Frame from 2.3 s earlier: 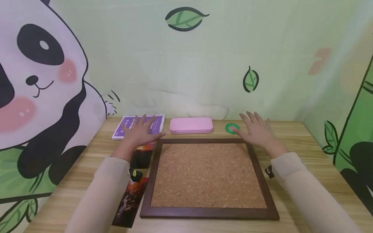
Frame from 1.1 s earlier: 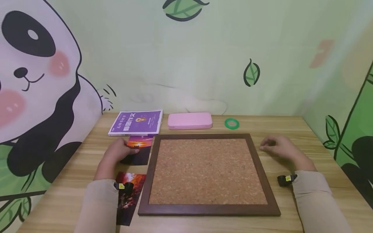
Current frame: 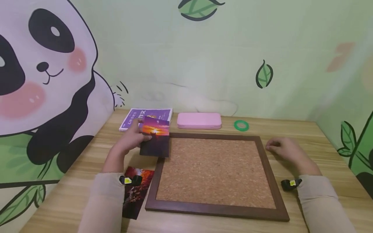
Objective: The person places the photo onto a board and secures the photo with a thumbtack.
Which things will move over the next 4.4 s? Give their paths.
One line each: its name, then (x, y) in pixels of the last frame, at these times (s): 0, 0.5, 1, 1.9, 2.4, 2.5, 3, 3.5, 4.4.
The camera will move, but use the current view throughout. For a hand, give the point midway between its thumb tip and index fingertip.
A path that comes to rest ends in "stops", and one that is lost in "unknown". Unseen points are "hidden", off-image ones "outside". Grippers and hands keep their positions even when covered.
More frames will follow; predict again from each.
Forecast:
purple sunset photo: (155, 137) (172, 148) (173, 148) (183, 153) (183, 155) (182, 156) stops
small metal thumbtack: hidden hidden hidden hidden (264, 143) (264, 140) (209, 130) (184, 143) (183, 144)
left hand: (150, 128) (167, 134) (168, 135) (177, 140) (177, 142) (176, 143) (176, 145) stops
right hand: (258, 145) (257, 145) (256, 144) (256, 143) (256, 142) (255, 138) (205, 130) (182, 140) (181, 141)

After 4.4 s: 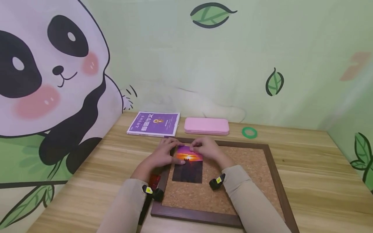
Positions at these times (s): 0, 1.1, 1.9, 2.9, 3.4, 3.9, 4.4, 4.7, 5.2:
red autumn forest photo: (154, 183) (154, 183) (154, 183) (146, 203) (147, 202) (147, 197) (149, 191) (149, 188) (150, 181)
left hand: (182, 151) (182, 151) (183, 150) (147, 163) (149, 163) (149, 161) (149, 160) (148, 159) (149, 155)
right hand: (188, 146) (189, 145) (189, 144) (209, 143) (232, 141) (241, 137) (263, 137) (271, 138) (279, 144)

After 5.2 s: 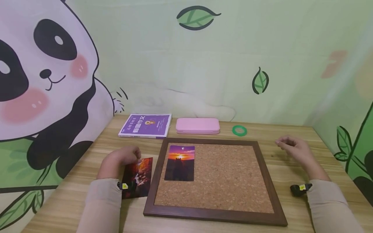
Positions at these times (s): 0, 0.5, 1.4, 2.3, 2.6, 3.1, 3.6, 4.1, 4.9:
red autumn forest photo: (136, 177) (138, 173) (138, 173) (138, 173) (138, 173) (141, 167) (141, 158) (164, 154) (211, 160)
small metal thumbtack: (272, 155) (272, 155) (272, 156) (272, 154) (270, 156) (270, 155) (273, 151) (266, 143) (226, 130)
left hand: (141, 157) (140, 153) (138, 159) (139, 159) (139, 159) (142, 148) (140, 141) (156, 136) (202, 140)
right hand: (267, 141) (264, 152) (264, 152) (265, 152) (263, 153) (262, 153) (264, 147) (257, 139) (221, 127)

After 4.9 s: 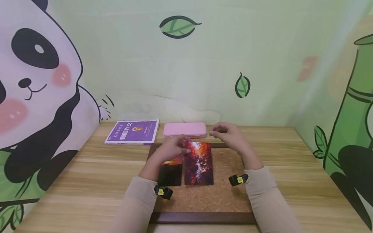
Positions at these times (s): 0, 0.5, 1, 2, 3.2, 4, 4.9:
small metal thumbtack: (209, 133) (198, 143) (199, 152) stops
left hand: (189, 144) (189, 150) stops
right hand: (206, 131) (196, 141) (197, 149) stops

